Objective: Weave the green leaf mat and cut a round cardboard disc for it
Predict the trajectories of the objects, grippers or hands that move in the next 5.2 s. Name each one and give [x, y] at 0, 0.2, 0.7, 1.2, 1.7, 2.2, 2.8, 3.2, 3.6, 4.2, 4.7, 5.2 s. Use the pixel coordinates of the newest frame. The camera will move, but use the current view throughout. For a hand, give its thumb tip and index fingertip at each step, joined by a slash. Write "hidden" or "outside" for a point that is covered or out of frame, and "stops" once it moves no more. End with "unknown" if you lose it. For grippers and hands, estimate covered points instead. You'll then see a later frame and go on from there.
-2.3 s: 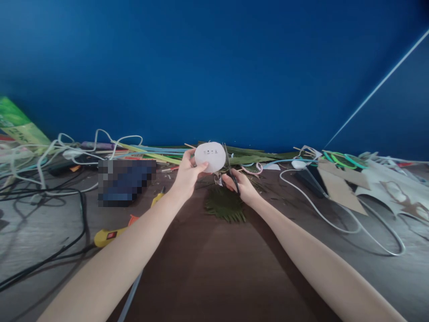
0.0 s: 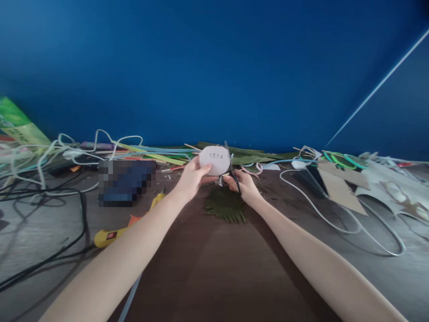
round cardboard disc, white and brown: [214, 160] [215, 160] [217, 162] [214, 163] [217, 160] [217, 161] [213, 161] [214, 162] [211, 162] [213, 164] [207, 155] [207, 157]
left hand: [212, 164]/[210, 156] [208, 159]/[212, 157] [211, 161]/[216, 158] [209, 160]/[214, 157] [205, 157]/[213, 155] [207, 158]/[214, 157] [203, 156]/[208, 156] [204, 156]/[209, 157] [203, 158]/[204, 155] [205, 160]/[207, 154] [198, 159]/[197, 156] [201, 159]/[199, 156]
right hand: [223, 177]/[233, 182] [223, 177]/[233, 182] [225, 175]/[229, 181] [222, 176]/[235, 184] [226, 174]/[233, 181] [227, 174]/[232, 181] [223, 176]/[232, 183] [222, 177]/[234, 183] [220, 180]/[235, 184] [219, 179]/[234, 184] [228, 168]/[238, 178] [228, 166]/[238, 177]

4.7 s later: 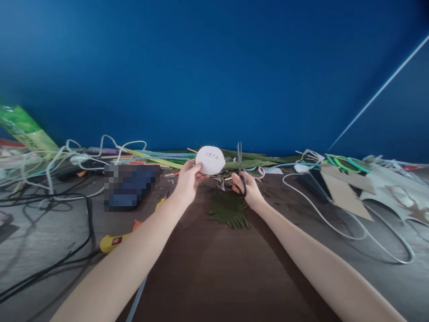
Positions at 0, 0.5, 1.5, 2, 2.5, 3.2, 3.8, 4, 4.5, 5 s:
round cardboard disc, white and brown: [210, 160] [211, 161] [218, 164] [217, 164] [220, 166] [221, 168] [218, 167] stops
black-handled scissors: [240, 168] [240, 167] [235, 172] [234, 171] [236, 172] [236, 172] [234, 172] stops
left hand: [201, 164]/[200, 161] [204, 164]/[203, 161] [213, 167]/[207, 160] [212, 164]/[207, 157] [216, 168]/[212, 158] [216, 168]/[215, 156] [212, 167]/[212, 154] stops
right hand: [232, 173]/[241, 182] [232, 171]/[241, 181] [229, 179]/[233, 188] [227, 180]/[235, 187] [230, 179]/[233, 185] [229, 179]/[233, 185] [226, 180]/[236, 187] [225, 181]/[236, 189] [229, 178]/[235, 187] [226, 181]/[231, 185]

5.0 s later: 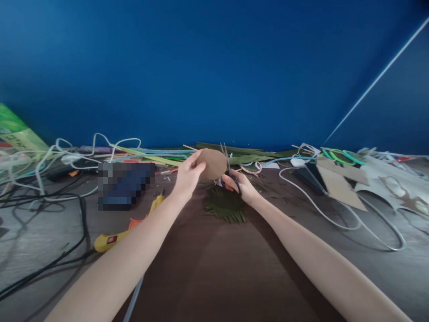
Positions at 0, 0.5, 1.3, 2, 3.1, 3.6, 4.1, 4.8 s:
round cardboard disc, white and brown: [212, 164] [211, 164] [211, 157] [213, 159] [213, 160] [213, 163] [212, 164] [217, 171]
black-handled scissors: [228, 168] [228, 168] [229, 167] [230, 166] [241, 164] [239, 165] [256, 162] [242, 163]
left hand: [206, 163]/[208, 150] [205, 163]/[207, 150] [206, 161]/[200, 159] [209, 163]/[200, 163] [202, 160]/[201, 158] [201, 159]/[202, 158] [202, 160]/[202, 155] [212, 166]/[207, 162]
right hand: [221, 176]/[227, 180] [221, 176]/[230, 184] [224, 174]/[230, 183] [223, 174]/[228, 181] [234, 165]/[236, 180] [232, 166]/[235, 182] [245, 162]/[243, 167] [233, 166]/[237, 178]

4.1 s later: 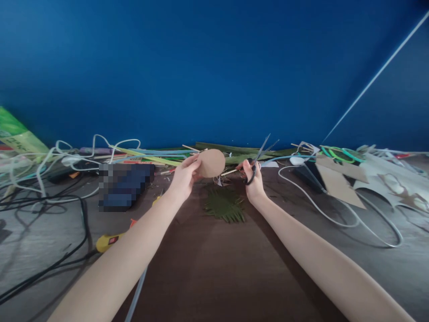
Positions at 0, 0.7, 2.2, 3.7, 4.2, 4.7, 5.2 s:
round cardboard disc, white and brown: [211, 164] [217, 171] [211, 165] stops
black-handled scissors: [255, 161] [241, 162] [229, 168] stops
left hand: [201, 160]/[201, 155] [211, 166]/[206, 162] stops
right hand: [244, 162]/[242, 166] [232, 166]/[236, 178] [221, 177]/[226, 183] [224, 174]/[231, 186] stops

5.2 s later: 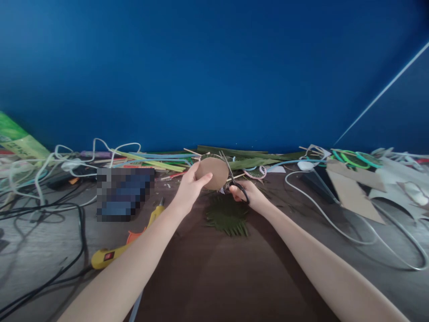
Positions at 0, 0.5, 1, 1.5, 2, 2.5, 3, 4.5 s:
round cardboard disc, white and brown: [212, 173] [212, 166] [215, 170] [223, 175] [217, 176] [216, 171] stops
black-handled scissors: [232, 179] [246, 169] [244, 171] [245, 171] [245, 171] [235, 180] [234, 179] [239, 175]
left hand: [213, 173]/[208, 160] [203, 169]/[206, 159] [213, 173]/[216, 171] [223, 188]/[230, 178] [217, 177]/[213, 172] [216, 175]/[212, 167] [216, 177]/[213, 170] [202, 176]/[209, 166]
right hand: [228, 186]/[236, 197] [242, 173]/[242, 187] [236, 176]/[237, 191] [231, 181]/[233, 183] [233, 178]/[236, 186] [225, 188]/[232, 194] [226, 186]/[236, 196] [233, 180]/[234, 195]

